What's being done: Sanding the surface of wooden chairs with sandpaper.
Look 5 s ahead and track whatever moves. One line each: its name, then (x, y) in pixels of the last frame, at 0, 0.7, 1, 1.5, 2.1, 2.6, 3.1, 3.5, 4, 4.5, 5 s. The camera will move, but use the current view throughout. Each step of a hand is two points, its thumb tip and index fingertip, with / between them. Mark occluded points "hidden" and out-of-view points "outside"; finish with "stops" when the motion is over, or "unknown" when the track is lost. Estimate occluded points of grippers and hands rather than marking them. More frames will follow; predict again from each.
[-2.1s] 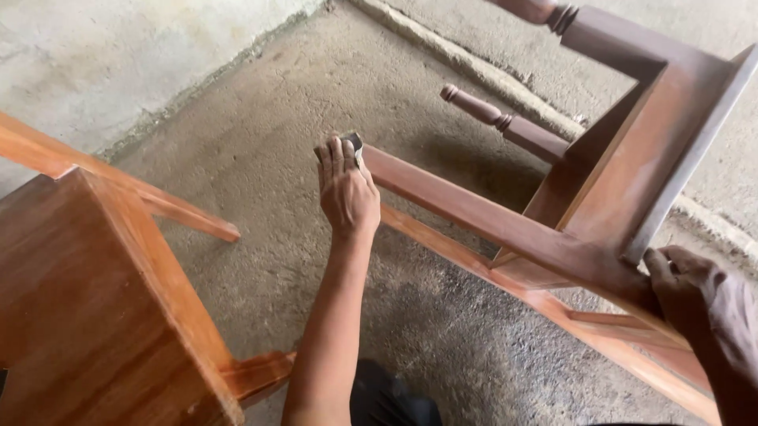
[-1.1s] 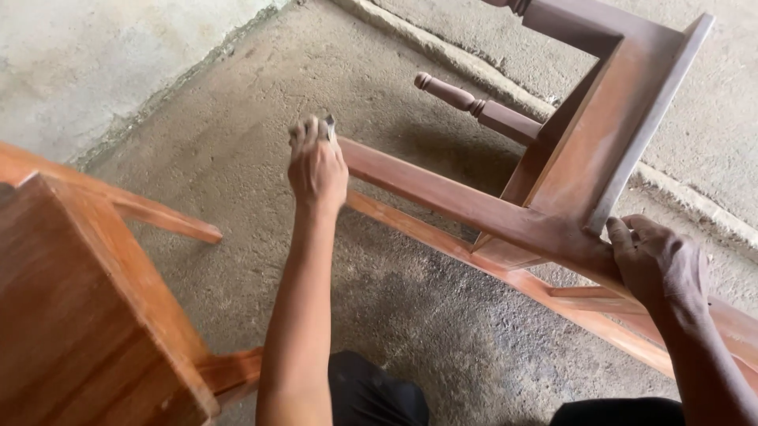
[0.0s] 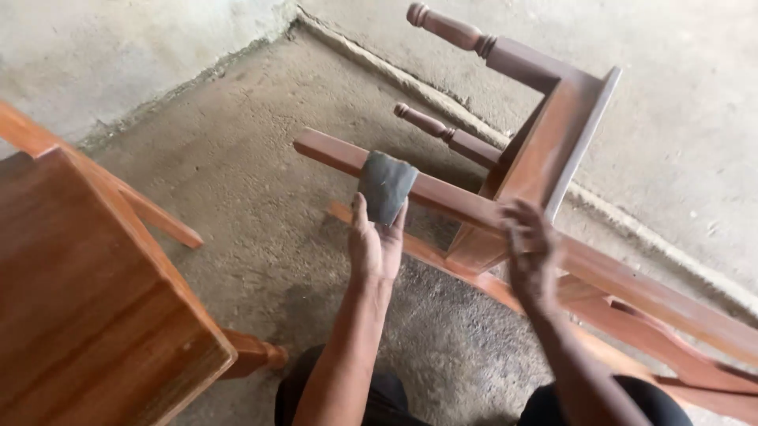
folded gray sandpaper: (386, 186) (417, 180) (446, 205) (452, 212) (398, 184) (396, 179) (344, 158) (333, 148) (336, 148) (344, 154) (337, 150)
left hand: (353, 200)/(373, 187) (382, 212)/(398, 207) (350, 206)/(382, 187) (328, 214)/(388, 190) (331, 226)/(401, 202) (330, 226)/(401, 205) (331, 225)/(379, 228) (332, 224)/(404, 204) (336, 224)/(377, 200) (335, 222)/(375, 235) (332, 223)/(369, 224)
right hand: (509, 219)/(512, 202) (394, 194)/(377, 176) (434, 220)/(418, 209) (391, 211)/(371, 194) (404, 224)/(383, 212) (386, 211)/(364, 201) (349, 186)/(324, 181) (332, 176)/(314, 173) (329, 178)/(314, 178) (332, 178)/(319, 177) (313, 166)/(308, 163)

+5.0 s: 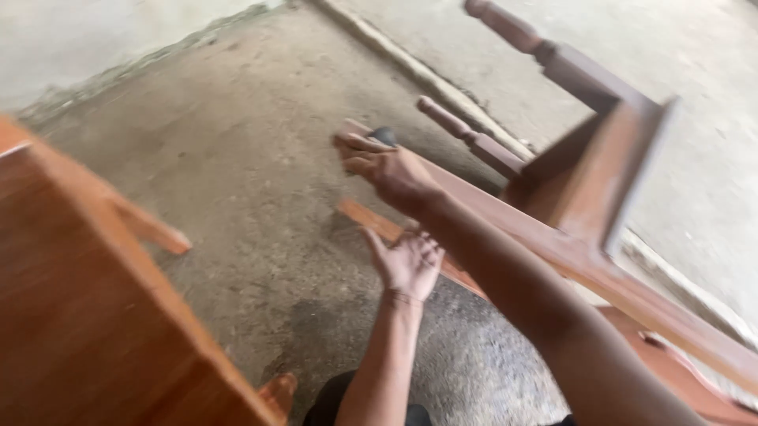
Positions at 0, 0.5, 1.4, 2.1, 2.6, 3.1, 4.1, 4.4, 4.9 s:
folded gray sandpaper: (380, 140) (520, 213) (636, 252) (514, 203) (518, 219) (503, 253) (404, 204) (391, 196) (342, 208)
left hand: (362, 224)/(415, 231) (374, 133)/(344, 114) (383, 117)/(362, 128) (377, 132)/(360, 136) (354, 140)/(347, 143) (352, 166)/(353, 177) (309, 212)/(320, 225) (309, 217)/(317, 228) (301, 232)/(313, 236)
right hand: (350, 157)/(340, 152) (481, 231)/(463, 222) (621, 266)/(601, 256) (504, 221)/(475, 205) (502, 254)/(482, 230) (488, 278)/(474, 264) (408, 217)/(397, 201) (386, 205)/(381, 191) (347, 214)/(340, 210)

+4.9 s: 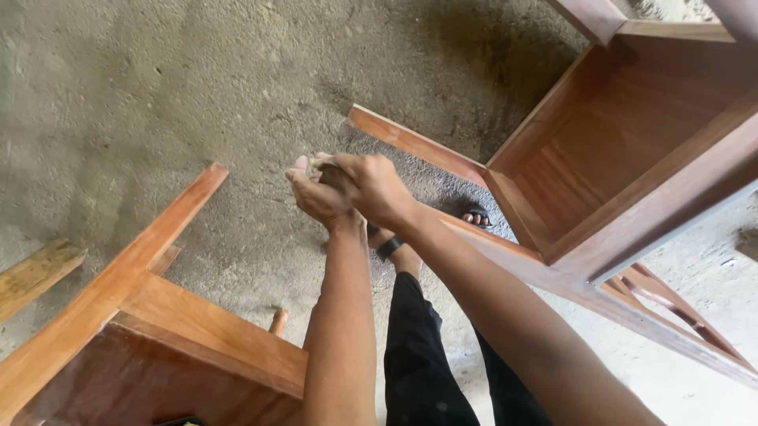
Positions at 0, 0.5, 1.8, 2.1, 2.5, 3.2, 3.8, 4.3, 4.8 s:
folded gray sandpaper: (324, 166) (332, 172) (428, 202) (448, 211) (442, 210) (406, 203) (501, 244) (477, 236) (411, 230)
left hand: (288, 172)/(306, 153) (284, 171)/(300, 153) (282, 173)/(290, 158) (279, 171)/(289, 155) (281, 172)/(289, 157) (305, 171)/(296, 149) (321, 141)/(288, 143) (331, 145)/(299, 147) (325, 159)/(307, 160)
right hand: (332, 182)/(324, 165) (332, 187)/(327, 168) (429, 207)/(414, 195) (447, 220)/(428, 211) (435, 211)/(419, 202) (394, 232)/(381, 192) (502, 246)/(494, 238) (487, 251)/(472, 228) (444, 249)/(429, 234)

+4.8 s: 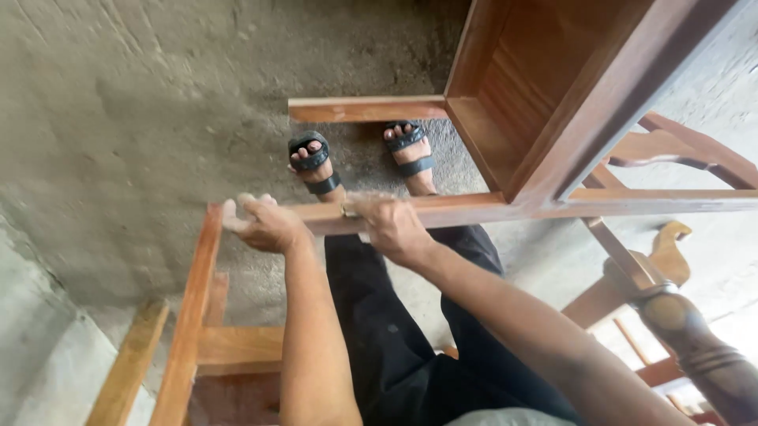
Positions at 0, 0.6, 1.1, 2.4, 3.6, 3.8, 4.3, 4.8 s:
folded gray sandpaper: (354, 211) (482, 208) (514, 191) (543, 218) (523, 217) (529, 235) (545, 204) (554, 211)
left hand: (238, 198)/(231, 201) (476, 222)/(455, 192) (519, 203)/(518, 189) (566, 215)/(538, 195) (541, 225)/(514, 220) (543, 245)/(534, 225) (565, 208)/(549, 190) (568, 219)/(550, 198)
right hand: (391, 213)/(374, 205) (508, 198)/(482, 179) (684, 177)/(711, 176) (647, 186)/(672, 178) (652, 203)/(658, 194) (657, 206)/(661, 195) (655, 196)/(658, 186) (656, 188)/(657, 177)

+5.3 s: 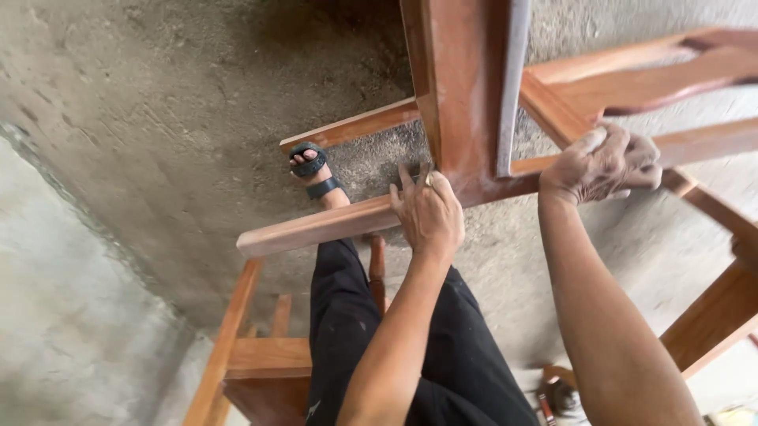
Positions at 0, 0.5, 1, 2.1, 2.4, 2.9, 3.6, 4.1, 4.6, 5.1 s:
folded gray sandpaper: (425, 179) (381, 235) (410, 218) (373, 252) (395, 239) (401, 231) (452, 217) (468, 172) (414, 71) outside
left hand: (433, 175)/(428, 173) (390, 232)/(393, 214) (408, 227)/(415, 203) (378, 260)/(390, 237) (400, 243)/(407, 216) (395, 241)/(402, 216) (444, 225)/(451, 200) (475, 179)/(477, 149) (421, 70)/(393, 34) (420, 14)/outside
right hand: (599, 132)/(595, 131) (611, 115)/(606, 118) (616, 121)/(610, 115) (622, 120)/(614, 113) (617, 121)/(610, 113) (616, 118)/(610, 111) (621, 116)/(611, 112) (576, 128)/(609, 106) outside outside/(520, 13)

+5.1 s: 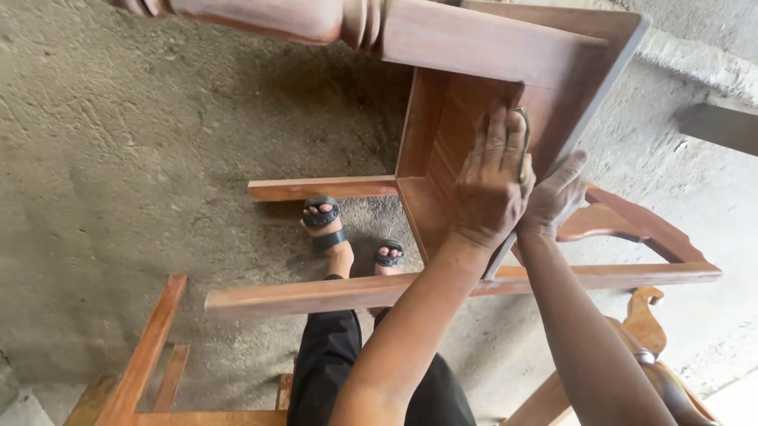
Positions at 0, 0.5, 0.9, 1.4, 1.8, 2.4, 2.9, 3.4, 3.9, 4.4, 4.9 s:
folded gray sandpaper: (521, 136) (499, 121) (462, 75) (472, 68) (454, 67) (456, 119) (469, 114) (444, 189) (409, 247) (408, 260) (408, 259)
left hand: (525, 155)/(513, 115) (504, 133)/(504, 145) (469, 72)/(480, 74) (480, 60)/(473, 66) (469, 52)/(474, 76) (459, 131)/(483, 161) (471, 114)/(464, 94) (447, 198)/(424, 179) (411, 251)/(400, 240) (412, 264)/(404, 249) (417, 266)/(397, 248)
right hand: (582, 152)/(550, 161) (587, 148)/(544, 151) outside outside outside outside outside outside outside outside outside

